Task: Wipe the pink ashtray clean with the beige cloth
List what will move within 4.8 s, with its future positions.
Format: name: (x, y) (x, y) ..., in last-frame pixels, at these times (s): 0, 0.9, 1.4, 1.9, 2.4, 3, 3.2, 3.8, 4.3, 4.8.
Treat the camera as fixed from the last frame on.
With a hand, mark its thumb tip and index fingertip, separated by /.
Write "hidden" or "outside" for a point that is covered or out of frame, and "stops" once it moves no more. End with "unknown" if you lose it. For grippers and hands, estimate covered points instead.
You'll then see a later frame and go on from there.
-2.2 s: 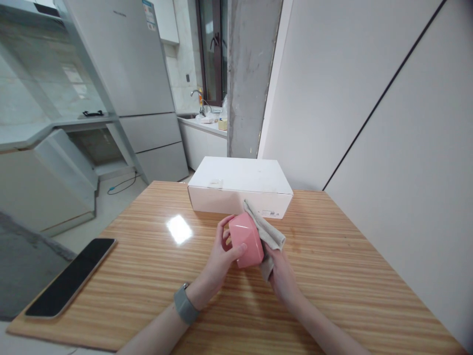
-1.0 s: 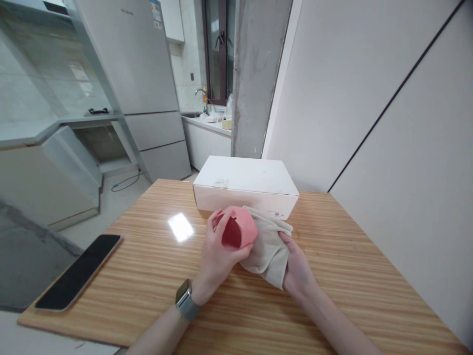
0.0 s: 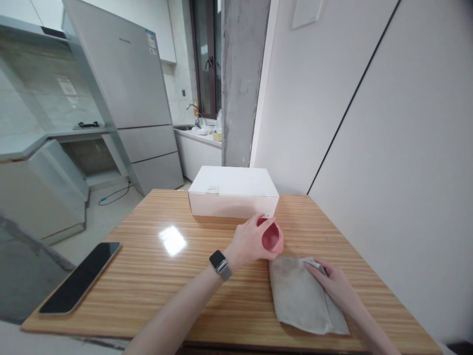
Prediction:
pink ashtray: (271, 238) (297, 236) (291, 234) stops
beige cloth: (303, 294) (311, 290) (316, 289) stops
left hand: (277, 258)/(276, 219) (308, 246)/(300, 226) (286, 229)/(287, 223) (241, 279)/(241, 294) (242, 287)/(241, 300) stops
right hand: (306, 265)/(302, 264) (319, 255)/(316, 255) (322, 251)/(320, 252) (247, 281)/(246, 293) (243, 291)/(239, 300) stops

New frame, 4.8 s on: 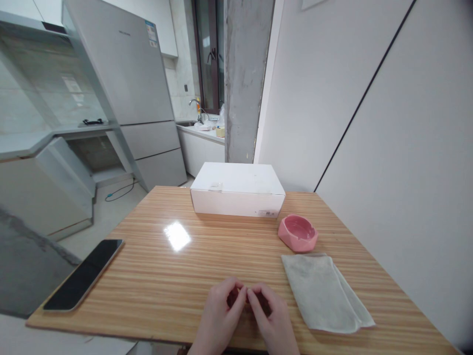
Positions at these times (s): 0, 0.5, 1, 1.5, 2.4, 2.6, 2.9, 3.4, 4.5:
pink ashtray: (298, 234) (298, 234) (298, 234) (298, 234) (287, 235) (237, 231) (171, 225) (162, 223) (164, 224)
left hand: (246, 288)/(247, 300) (246, 288)/(247, 301) (246, 289)/(247, 301) (262, 257)/(261, 262) (296, 251)/(280, 219) unknown
right hand: (248, 291)/(243, 299) (248, 292)/(243, 300) (248, 291)/(242, 301) (269, 287)/(267, 305) (277, 289)/(278, 307) (275, 289)/(276, 307) (270, 285)/(269, 303) (268, 284)/(268, 302) (276, 305)/(273, 352)

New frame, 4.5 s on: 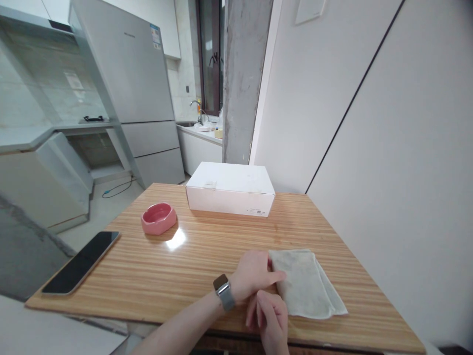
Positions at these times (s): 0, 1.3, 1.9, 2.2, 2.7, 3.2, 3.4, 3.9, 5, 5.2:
beige cloth: (305, 283) (139, 268) (130, 264) stops
left hand: (286, 276)/(277, 275) (122, 260)/(127, 250) (232, 268)/(234, 281) (230, 271)/(232, 284) stops
right hand: (258, 291)/(253, 332) (248, 280)/(242, 309) (231, 270)/(228, 286) (229, 275)/(228, 292) stops

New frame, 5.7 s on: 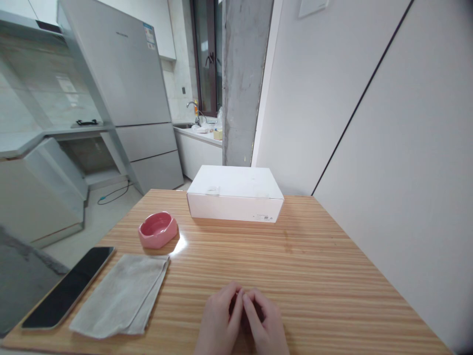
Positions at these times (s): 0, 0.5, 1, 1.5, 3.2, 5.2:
pink ashtray: (158, 230) (158, 230) (158, 230) (158, 229) (240, 234) (241, 235)
beige cloth: (123, 294) (123, 294) (123, 294) (123, 294) (123, 294) (252, 299)
left hand: (243, 292)/(246, 306) (243, 292)/(246, 306) (244, 301)/(242, 321) (167, 234)/(146, 214) (242, 240)/(229, 215) (258, 330)/(270, 329)
right hand: (242, 297)/(239, 314) (243, 296)/(239, 314) (244, 296)/(243, 321) (248, 293)/(244, 324) (250, 293)/(246, 322) (271, 276)/(253, 281)

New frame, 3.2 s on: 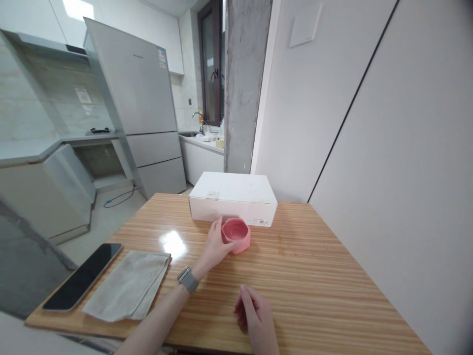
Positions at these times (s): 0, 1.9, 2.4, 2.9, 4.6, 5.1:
beige cloth: (131, 285) (239, 283) (289, 269) hidden (243, 227) (243, 225)
left hand: (238, 240)/(226, 217) (247, 318)/(257, 317) (238, 267)/(239, 245) (244, 247)/(233, 220) (224, 222)/(229, 216) (231, 226)/(236, 224)
right hand: (242, 286)/(237, 313) (261, 271)/(245, 277) (301, 257)/(295, 255) unknown

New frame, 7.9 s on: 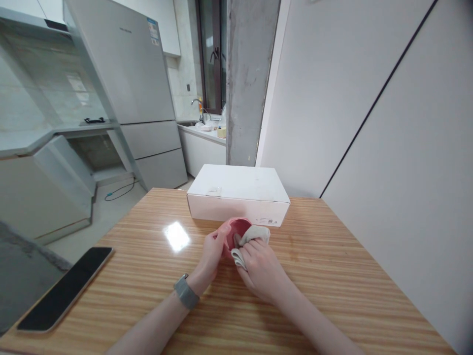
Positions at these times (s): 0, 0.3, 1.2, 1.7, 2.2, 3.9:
beige cloth: (251, 242) (249, 242) (251, 248) (249, 247) (256, 248) (257, 250)
left hand: (231, 226)/(235, 235) (232, 228)/(235, 233) (236, 227)/(248, 229) (236, 227)/(244, 226) (229, 225)/(253, 228) unknown
right hand: (238, 263)/(240, 264) (236, 254)/(237, 263) (238, 259)/(240, 269) (235, 256)/(238, 268) (240, 255)/(235, 259) (245, 249)/(249, 270)

